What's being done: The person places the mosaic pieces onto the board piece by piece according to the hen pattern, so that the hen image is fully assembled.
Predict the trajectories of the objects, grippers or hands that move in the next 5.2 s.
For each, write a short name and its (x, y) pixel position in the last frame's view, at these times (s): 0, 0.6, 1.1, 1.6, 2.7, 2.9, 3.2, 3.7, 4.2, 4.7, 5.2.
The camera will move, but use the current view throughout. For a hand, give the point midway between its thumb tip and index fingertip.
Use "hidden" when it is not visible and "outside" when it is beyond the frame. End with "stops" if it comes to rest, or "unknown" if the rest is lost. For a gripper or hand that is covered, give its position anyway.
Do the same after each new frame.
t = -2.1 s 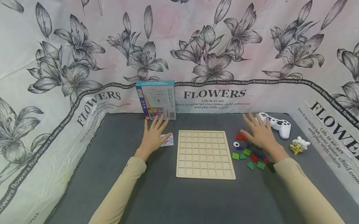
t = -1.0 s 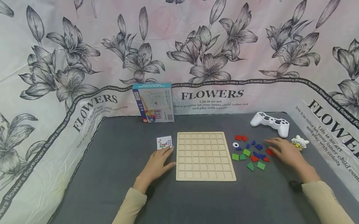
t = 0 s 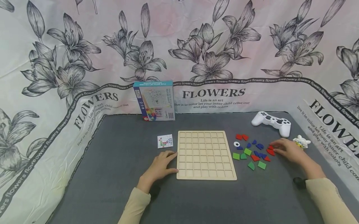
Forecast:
red triangle mosaic piece: (271, 147) (257, 139) (238, 136) (215, 137) (187, 144) stops
right hand: (273, 147) (260, 140) (241, 137) (218, 137) (190, 144) (188, 144) (188, 144) (189, 144) (188, 144) (197, 142) (215, 138)

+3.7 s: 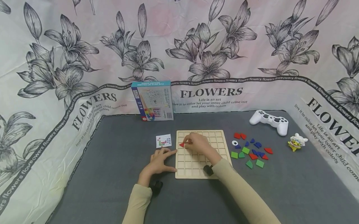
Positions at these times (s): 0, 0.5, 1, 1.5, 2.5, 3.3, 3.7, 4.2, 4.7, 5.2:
red quarter-circle mosaic piece: (243, 136) (243, 136) (243, 136) (243, 136) (244, 135) (235, 133) (224, 134) (210, 135) (197, 136) (190, 138)
right hand: (187, 144) (186, 144) (195, 142) (213, 138) (243, 135) (237, 133) (225, 134) (210, 135) (198, 137) (191, 139)

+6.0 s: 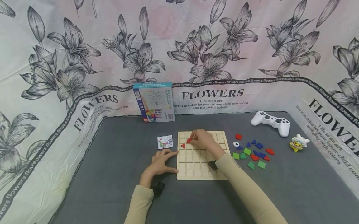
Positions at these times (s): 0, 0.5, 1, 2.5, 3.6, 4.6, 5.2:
white round eye mosaic piece: (236, 144) (236, 144) (236, 144) (236, 144) (219, 140) (191, 145) (188, 145)
right hand: (193, 140) (193, 140) (203, 140) (238, 142) (221, 141) (195, 145) (192, 147)

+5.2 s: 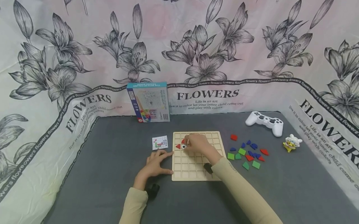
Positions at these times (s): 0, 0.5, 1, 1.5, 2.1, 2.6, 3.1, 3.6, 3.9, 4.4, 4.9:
light green square mosaic piece: (231, 156) (231, 156) (231, 156) (231, 156) (231, 156) (231, 155) (217, 152) (198, 152) (191, 152) (185, 153) (185, 153)
right hand: (188, 147) (188, 146) (196, 146) (211, 148) (229, 155) (231, 155) (219, 151) (200, 152) (193, 152) (187, 153) (186, 154)

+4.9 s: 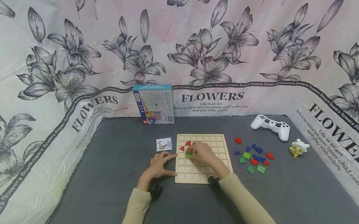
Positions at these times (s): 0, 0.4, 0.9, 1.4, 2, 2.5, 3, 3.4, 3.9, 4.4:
light green square mosaic piece: (247, 156) (247, 156) (247, 156) (247, 156) (247, 156) (241, 153) (219, 155) (201, 158) (189, 161) (188, 162)
right hand: (190, 156) (191, 154) (209, 153) (232, 154) (247, 155) (242, 152) (220, 154) (203, 158) (191, 160) (190, 161)

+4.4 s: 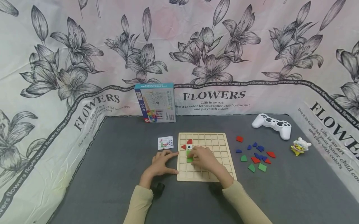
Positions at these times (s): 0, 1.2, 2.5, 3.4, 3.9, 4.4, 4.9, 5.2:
dark green quarter-circle mosaic piece: (244, 159) hidden (241, 160) (211, 159) (197, 162) (188, 165) stops
right hand: (192, 160) (221, 154) (240, 158) (213, 159) (198, 161) (191, 165) stops

